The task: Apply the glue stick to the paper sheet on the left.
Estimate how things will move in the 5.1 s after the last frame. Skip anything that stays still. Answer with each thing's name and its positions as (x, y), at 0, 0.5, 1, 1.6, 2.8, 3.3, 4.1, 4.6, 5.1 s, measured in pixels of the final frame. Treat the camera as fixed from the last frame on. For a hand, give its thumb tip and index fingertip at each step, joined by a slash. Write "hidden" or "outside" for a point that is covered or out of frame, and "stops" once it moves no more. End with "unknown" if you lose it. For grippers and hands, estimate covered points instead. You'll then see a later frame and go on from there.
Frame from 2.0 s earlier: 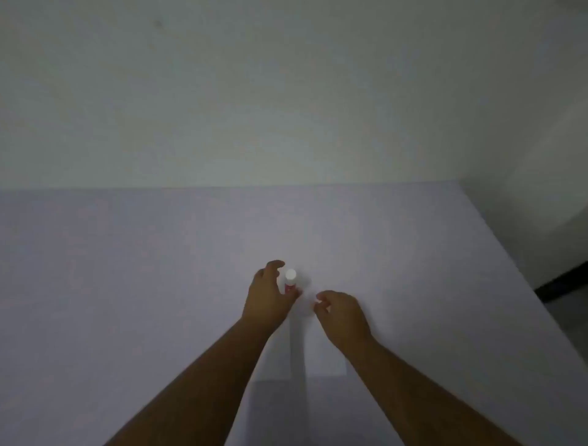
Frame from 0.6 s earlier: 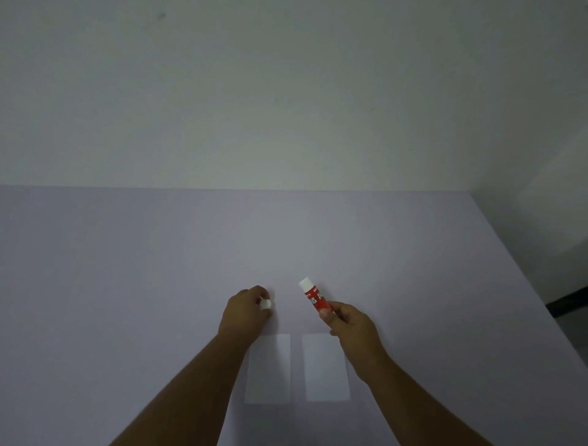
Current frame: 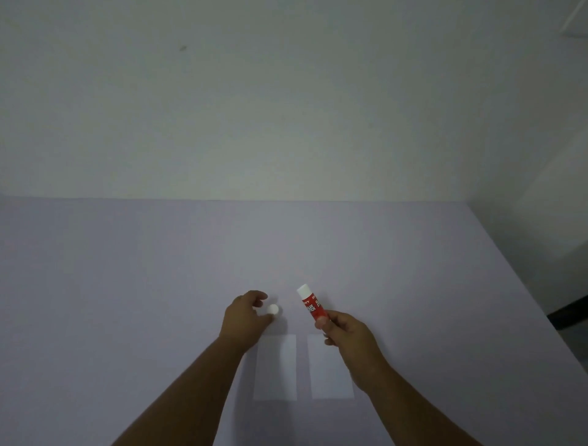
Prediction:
red and white glue stick: (314, 306) (308, 306) (307, 303) (311, 311) (306, 316) (308, 316) (312, 316) (309, 342) (277, 363)
left hand: (276, 311)/(265, 296) (295, 292)/(299, 290) (292, 288)/(298, 284) (300, 295)/(304, 292) (294, 297)/(301, 297) (297, 296)/(304, 298) (303, 306)/(304, 299) (269, 395)/(268, 334) (276, 395)/(267, 332)
right hand: (319, 314)/(316, 310) (313, 322)/(310, 310) (332, 310)/(310, 324) (329, 316)/(307, 343) (323, 319)/(298, 342) (317, 328)/(306, 332) (321, 326)/(314, 326) (311, 345)/(312, 337) (278, 361)/(276, 350)

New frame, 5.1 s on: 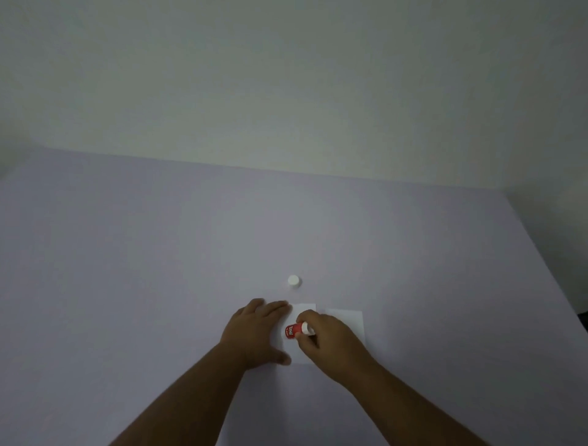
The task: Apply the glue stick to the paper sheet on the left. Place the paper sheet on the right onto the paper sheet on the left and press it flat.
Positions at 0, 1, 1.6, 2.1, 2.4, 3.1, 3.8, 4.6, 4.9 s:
red and white glue stick: (297, 330) (303, 330) (310, 344) (302, 322) (300, 336) (322, 327) (340, 271) (332, 275) (332, 275)
left hand: (292, 360)/(286, 301) (291, 360)/(287, 300) (290, 360)/(287, 300) (290, 360)/(286, 301) (291, 360)/(286, 301) (291, 359)/(287, 301) (291, 358)/(288, 299) (292, 358)/(288, 300) (292, 346)/(287, 301)
right hand: (298, 329)/(296, 317) (299, 324)/(302, 322) (305, 339)/(309, 334) (298, 316)/(303, 311) (295, 330)/(301, 327) (320, 322)/(324, 321) (333, 280)/(338, 271) (342, 305)/(340, 293) (317, 322)/(316, 333)

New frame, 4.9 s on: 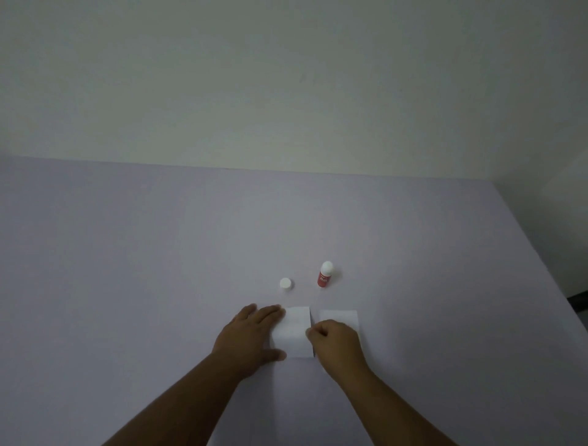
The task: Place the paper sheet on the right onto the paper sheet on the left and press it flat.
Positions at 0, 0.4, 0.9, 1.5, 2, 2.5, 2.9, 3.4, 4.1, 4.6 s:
white paper sheet: (292, 332) (301, 323) (331, 321) (348, 338) (347, 344) (345, 341) stops
left hand: (287, 352)/(280, 305) (281, 317)/(278, 315) (322, 326)/(327, 326) (318, 329)/(319, 333) (322, 330)/(325, 341) (320, 327)/(322, 340) (317, 329)/(318, 342) (335, 347)/(321, 305) (344, 362)/(325, 305) (345, 360)/(325, 305)
right hand: (311, 326)/(310, 337) (322, 321)/(318, 327) (339, 323)/(331, 318) (366, 335)/(363, 336) (362, 339)/(362, 345) (360, 339)/(363, 350) (361, 339)/(365, 353) (357, 336)/(365, 345) (355, 388)/(351, 364) (334, 351)/(337, 320)

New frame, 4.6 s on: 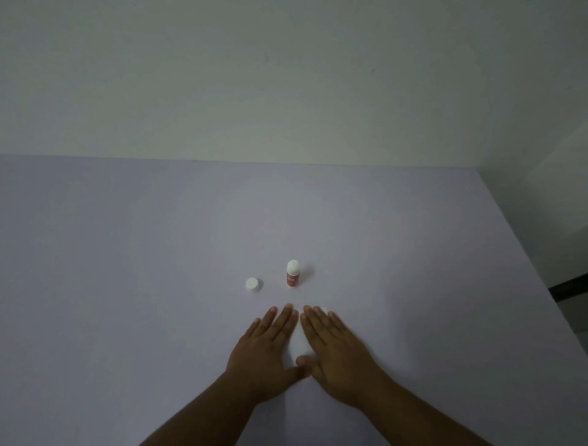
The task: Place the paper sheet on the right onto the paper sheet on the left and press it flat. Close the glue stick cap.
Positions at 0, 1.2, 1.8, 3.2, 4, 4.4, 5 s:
red and white glue stick: (292, 274) (292, 274) (292, 274) (292, 274) (294, 276) (277, 286) (268, 295)
left hand: (312, 364)/(293, 305) (312, 367)/(293, 306) (310, 368)/(292, 306) (312, 344)/(288, 302) (291, 270)/(297, 267) (276, 277)/(281, 277) (265, 284)/(269, 283)
right hand: (300, 354)/(307, 320) (304, 354)/(305, 316) (323, 392)/(317, 352) (314, 342)/(309, 311) (315, 289)/(303, 296) (292, 305)/(291, 301) (287, 316)/(287, 315)

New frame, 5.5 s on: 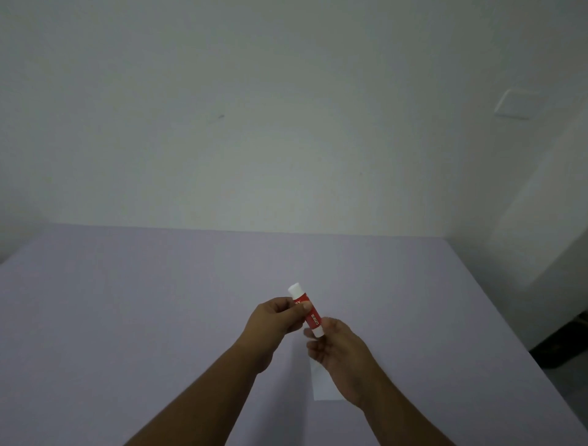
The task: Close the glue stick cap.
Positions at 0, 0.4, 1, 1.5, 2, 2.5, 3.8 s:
red and white glue stick: (308, 311) (310, 311) (309, 315) (319, 312) (310, 329) (312, 323) (322, 325)
small white glue stick cap: (280, 323) (280, 323) (280, 323) (280, 323) (282, 318) (296, 302) (324, 316)
left hand: (306, 300)/(308, 303) (309, 300)/(310, 303) (312, 301)/(302, 316) (273, 295)/(268, 299) (284, 316)/(282, 312) (296, 300)/(298, 298) (295, 333)/(286, 319)
right hand: (317, 320)/(311, 324) (321, 321)/(313, 325) (307, 335)/(323, 330) (321, 326)/(319, 319) (316, 336)/(314, 332) (315, 333)/(313, 326) (317, 331)/(320, 324)

